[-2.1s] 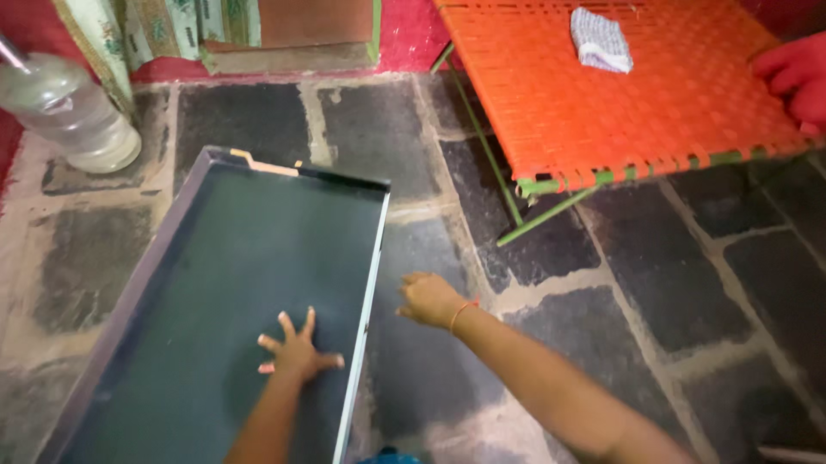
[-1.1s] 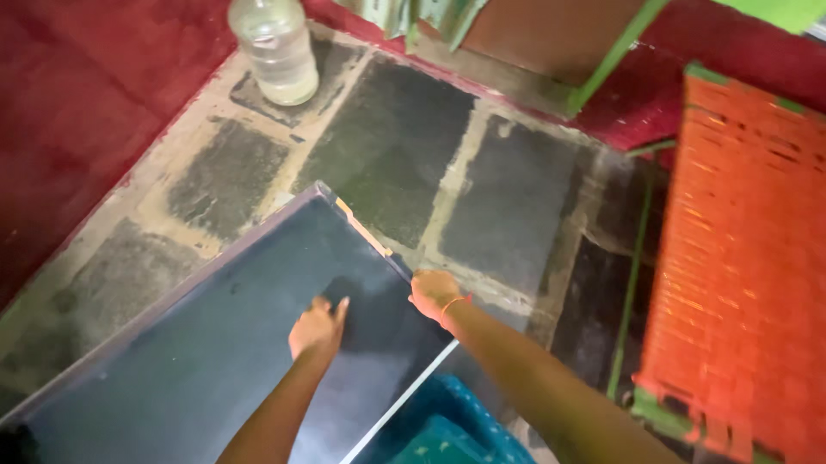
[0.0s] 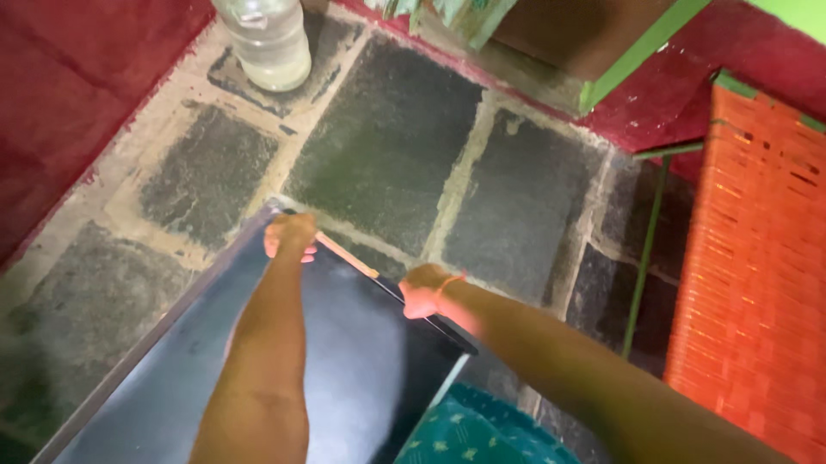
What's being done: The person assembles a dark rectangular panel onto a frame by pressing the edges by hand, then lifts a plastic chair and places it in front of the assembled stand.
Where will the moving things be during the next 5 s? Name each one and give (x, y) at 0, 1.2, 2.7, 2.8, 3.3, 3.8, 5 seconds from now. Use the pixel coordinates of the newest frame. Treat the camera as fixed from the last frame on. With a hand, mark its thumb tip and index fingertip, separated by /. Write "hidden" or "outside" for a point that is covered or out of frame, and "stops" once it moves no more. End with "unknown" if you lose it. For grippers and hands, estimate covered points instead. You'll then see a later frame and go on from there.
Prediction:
dark green-topped wooden cabinet: (239, 406) (155, 429) (155, 402) (166, 367) stops
left hand: (306, 219)/(312, 235) (262, 252)/(261, 258) outside outside outside unknown
right hand: (417, 307)/(418, 301) (340, 269)/(364, 269) outside/(250, 419) outside outside unknown

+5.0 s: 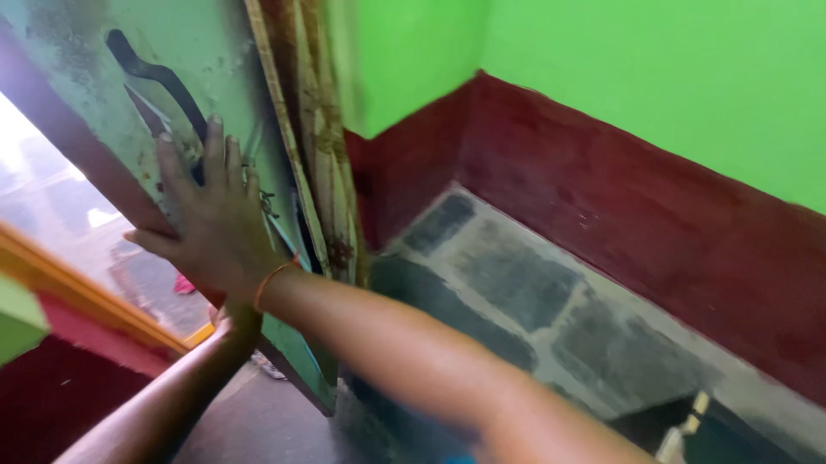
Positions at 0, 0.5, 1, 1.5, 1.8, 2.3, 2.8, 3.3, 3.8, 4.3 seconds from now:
dark green-topped wooden cabinet: (742, 449) (742, 449) (742, 449) (742, 449) (742, 449) (742, 449) (742, 449) (742, 449) (742, 449) outside
orange and pale green door: (181, 116) outside (12, 109) (21, 135) (45, 145) (36, 136) (121, 270) (121, 270) hidden hidden
left hand: (233, 298)/(282, 271) (85, 297)/(97, 263) (76, 275)/(60, 239) (96, 287)/(68, 258) (114, 294)/(88, 276) (101, 285)/(74, 258) (164, 358)/(149, 331) (455, 453)/(458, 428) outside outside/(710, 461)
right hand: (130, 236)/(160, 132) outside outside outside outside outside (331, 306)/(344, 258) outside outside outside

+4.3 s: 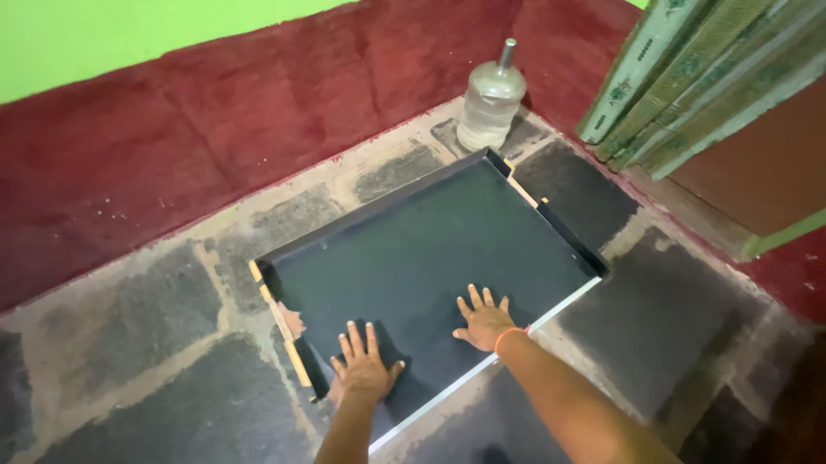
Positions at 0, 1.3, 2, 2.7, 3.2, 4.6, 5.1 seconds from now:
dark green-topped wooden cabinet: (426, 284) (411, 185) (403, 177) (423, 212) (424, 224) (371, 202) (377, 194)
left hand: (407, 364)/(368, 321) (417, 258)/(373, 222) (411, 254)/(370, 224) (420, 306)/(384, 263) (425, 316)/(392, 268) (458, 168)/(420, 153) (456, 169)/(420, 155)
right hand: (454, 331)/(461, 295) (437, 202)/(437, 180) (437, 196)/(437, 183) (457, 246)/(460, 226) (458, 256)/(460, 235) (524, 143)/(535, 142) (522, 143)/(533, 142)

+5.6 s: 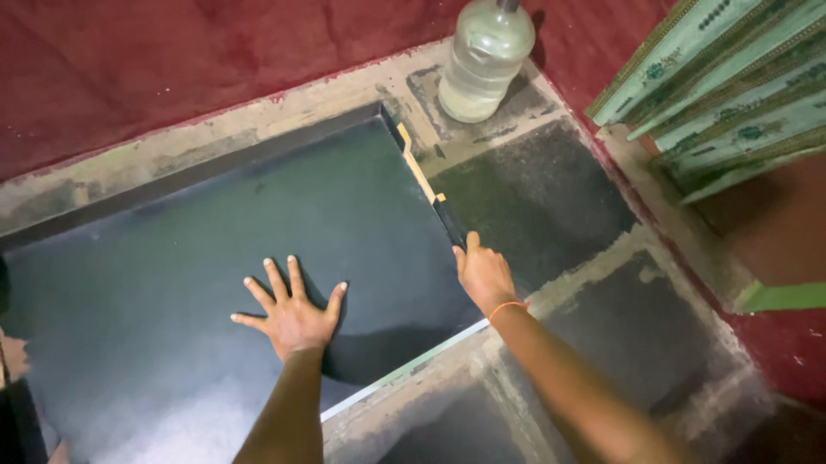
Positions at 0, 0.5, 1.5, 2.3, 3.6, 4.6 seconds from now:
dark green-topped wooden cabinet: (232, 296) (245, 293) (283, 290) (273, 252) (257, 278) (298, 294)
left hand: (343, 285)/(289, 257) (344, 284)/(289, 256) (515, 306)/(462, 257) (491, 257)/(451, 214) (230, 352)/(161, 356) (147, 397)/(77, 393)
right hand: (456, 247)/(471, 248) (457, 240)/(472, 239) (460, 229)/(471, 225) (443, 185)/(450, 176) (442, 187)/(454, 176) (251, 390)/(249, 343)

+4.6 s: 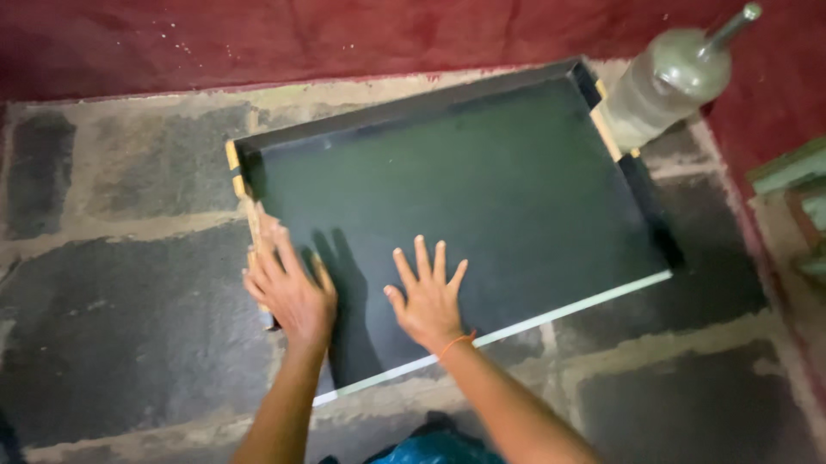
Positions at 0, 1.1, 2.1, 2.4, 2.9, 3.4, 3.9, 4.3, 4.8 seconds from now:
dark green-topped wooden cabinet: (452, 226) (410, 206) (398, 180) (398, 179) (399, 169) (421, 184) (421, 173) (403, 186) (419, 193)
left hand: (315, 260)/(278, 233) (248, 222)/(237, 221) (403, 158)/(379, 164) (416, 183)/(374, 163) (413, 195)/(365, 162) (462, 187)/(413, 166) (471, 190)/(423, 169) (467, 184)/(418, 165) (471, 183)/(421, 166)
right hand: (387, 290)/(396, 251) (348, 252)/(364, 218) (381, 241)/(384, 212) (569, 199)/(611, 171) (596, 190)/(611, 196) (610, 207)/(623, 216) (622, 205)/(637, 214) (612, 218)/(621, 219) (625, 222)/(636, 220)

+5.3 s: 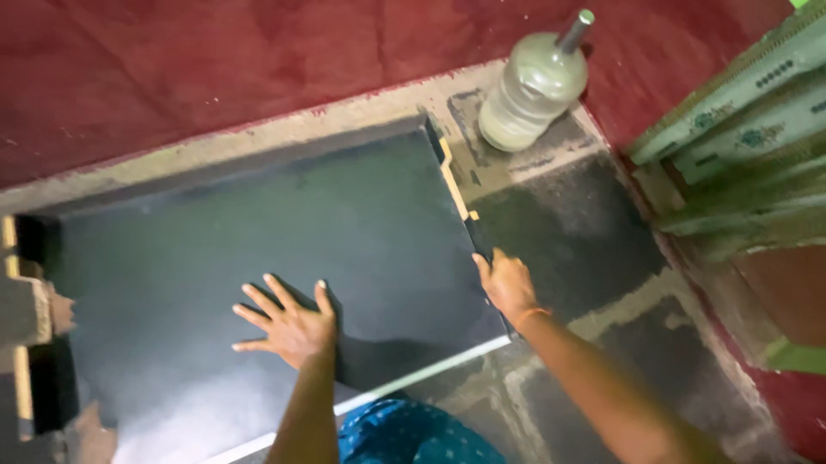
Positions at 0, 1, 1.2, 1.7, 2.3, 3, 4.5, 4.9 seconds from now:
dark green-topped wooden cabinet: (265, 296) (283, 289) (298, 292) (298, 266) (305, 281) (329, 309) (342, 344) (355, 324)
left hand: (320, 284)/(265, 275) (415, 364)/(419, 301) (422, 362)/(420, 307) (417, 327)/(406, 272) (425, 346)/(418, 295) (451, 378)/(445, 322) (485, 317)/(482, 316) (505, 314)/(503, 314)
right hand: (476, 253)/(493, 261) (486, 271)/(502, 264) (496, 276)/(510, 267) (485, 235)/(499, 236) (497, 259)/(509, 261) (520, 293)/(532, 288) (440, 204)/(438, 205) (453, 206)/(451, 201)

